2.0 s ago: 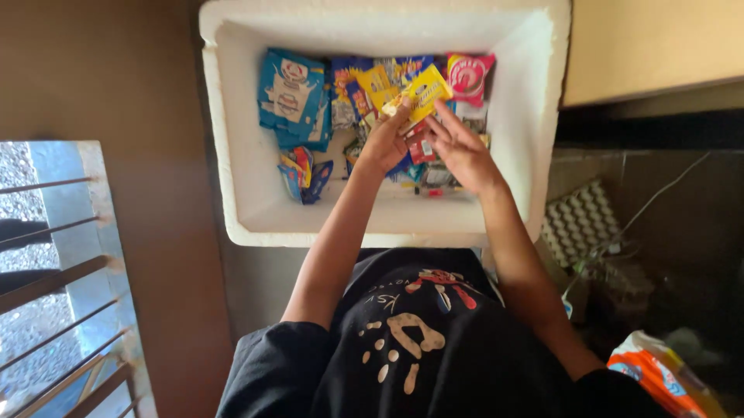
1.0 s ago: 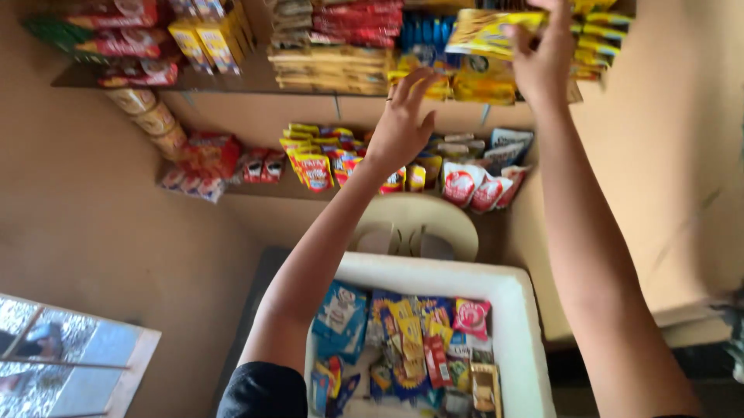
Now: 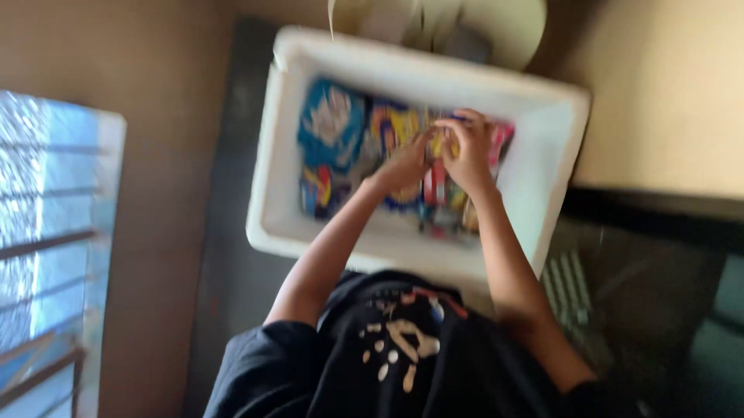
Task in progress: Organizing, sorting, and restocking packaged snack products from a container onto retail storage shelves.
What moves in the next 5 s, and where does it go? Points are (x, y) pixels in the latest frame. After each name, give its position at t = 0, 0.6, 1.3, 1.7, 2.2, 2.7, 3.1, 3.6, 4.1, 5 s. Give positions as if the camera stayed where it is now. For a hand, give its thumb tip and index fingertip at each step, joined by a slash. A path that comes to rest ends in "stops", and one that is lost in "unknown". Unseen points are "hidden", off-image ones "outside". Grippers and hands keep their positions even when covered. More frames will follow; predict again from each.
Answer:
yellow butter cookie sachet: hidden (407, 137) (386, 142) (412, 109) outside hidden hidden hidden hidden hidden
yellow butter cookie sachet: hidden hidden hidden (365, 148) (365, 148) (365, 148) (365, 148) (365, 148) (401, 163) (390, 145)
left hand: (432, 157)/(436, 129) (387, 144)/(394, 134) (387, 135)/(394, 122) (410, 100)/(415, 96) outside unknown
right hand: (444, 138)/(439, 122) (410, 171)/(406, 159) (404, 178)/(394, 161) (429, 126)/(431, 111) outside unknown

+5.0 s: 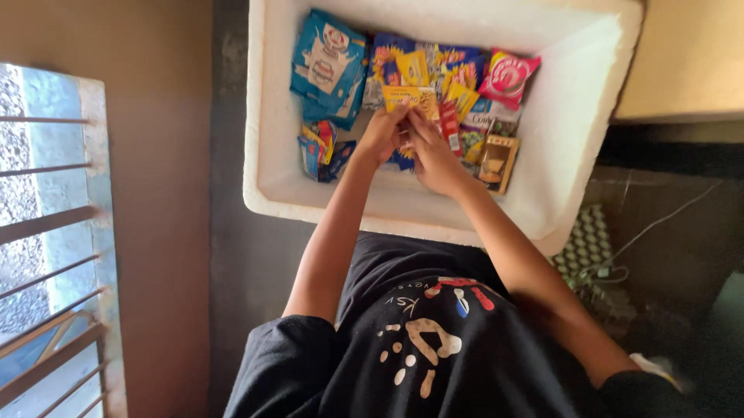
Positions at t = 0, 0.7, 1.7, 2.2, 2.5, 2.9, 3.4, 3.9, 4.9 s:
yellow butter cookie sachet: (412, 104) (436, 62) hidden hidden hidden hidden hidden hidden hidden
yellow butter cookie sachet: hidden (409, 155) (409, 155) (409, 155) (409, 155) (409, 155) (409, 155) (392, 98) (405, 126)
red snack packet: (450, 128) (450, 128) (450, 128) (450, 128) (450, 128) (450, 128) (445, 129) (422, 173) (412, 183)
left hand: (409, 104)/(415, 108) (409, 49)/(407, 36) unknown
right hand: (420, 150)/(406, 119) (442, 107)/(453, 78) unknown

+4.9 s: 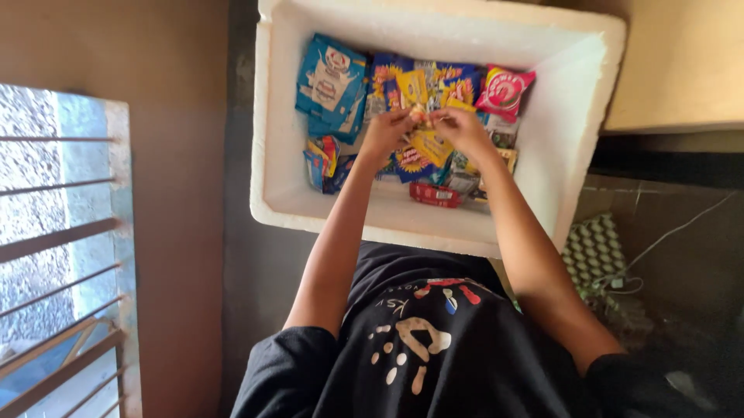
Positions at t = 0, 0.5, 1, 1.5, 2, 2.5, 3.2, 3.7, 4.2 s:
yellow butter cookie sachet: (428, 139) outside hidden hidden hidden hidden hidden hidden hidden
left hand: (412, 116)/(413, 110) outside unknown
right hand: (434, 122)/(432, 119) outside unknown

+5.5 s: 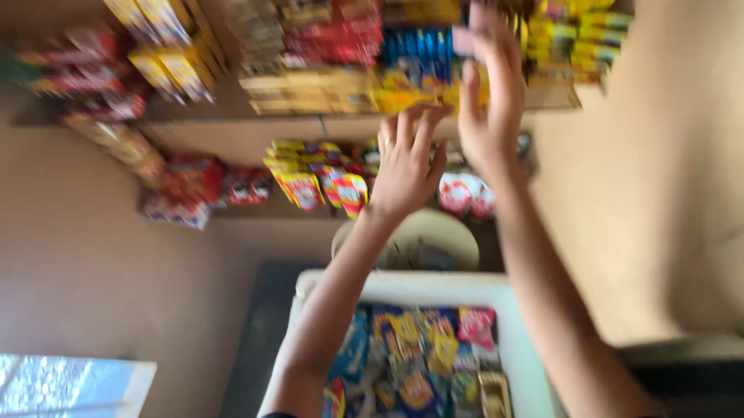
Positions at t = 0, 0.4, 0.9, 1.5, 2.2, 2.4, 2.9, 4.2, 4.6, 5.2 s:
yellow butter cookie sachet: (443, 352) (443, 352) (443, 352) (461, 327) (375, 314) (374, 318) (379, 319) hidden (410, 12) hidden
left hand: (446, 151)/(446, 114) (472, 362)/(478, 347) outside/(482, 403) (471, 413)/(472, 404) (443, 346)/(441, 339) (443, 347)/(442, 342) (443, 344)/(448, 345) (437, 76)/(423, 32) (431, 59)/(434, 27) (442, 82)/(446, 47)
right hand: (464, 79)/(460, 47) (478, 333)/(466, 326) (513, 416)/(504, 402) (515, 370)/(506, 361) (447, 350)/(455, 335) (457, 349)/(461, 342) (477, 342)/(469, 341) unknown

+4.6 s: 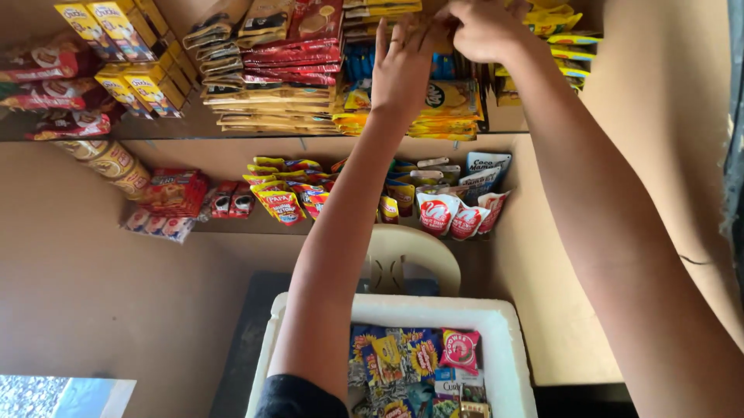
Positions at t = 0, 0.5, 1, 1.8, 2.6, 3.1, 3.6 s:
yellow seasoning sachet: (387, 358) (387, 358) (387, 358) (385, 324) (373, 320) (400, 222) hidden
left hand: (425, 66)/(431, 27) (440, 97)/(447, 54) (456, 377)/(459, 366) (394, 360)/(400, 358) (413, 291)/(423, 283) (394, 203)/(394, 181) (416, 92)/(431, 63)

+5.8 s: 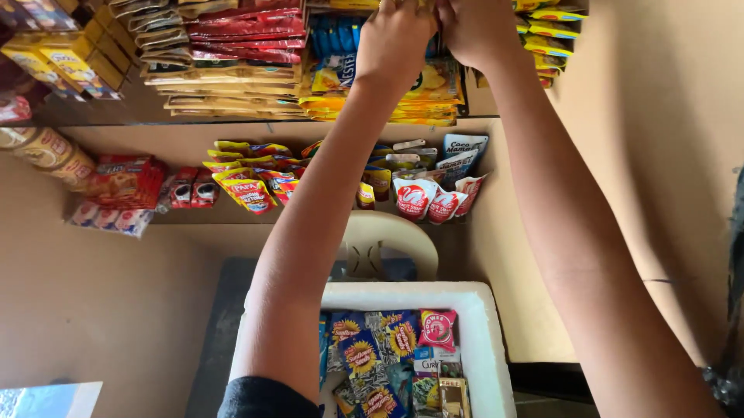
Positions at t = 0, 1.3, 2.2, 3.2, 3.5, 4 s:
blue sunflower seeds packet: (363, 363) (363, 363) (360, 361) (249, 364) (180, 369) (159, 343)
left hand: (410, 37)/(416, 28) (400, 367)/(405, 355) (376, 372)/(375, 355) (286, 367)/(290, 354) (236, 375)/(243, 362) (218, 357)/(226, 346)
right hand: (438, 4)/(442, 2) (418, 356)/(432, 336) (392, 370)/(400, 380) (305, 360)/(314, 360) (244, 367)/(254, 365) (221, 343)/(230, 343)

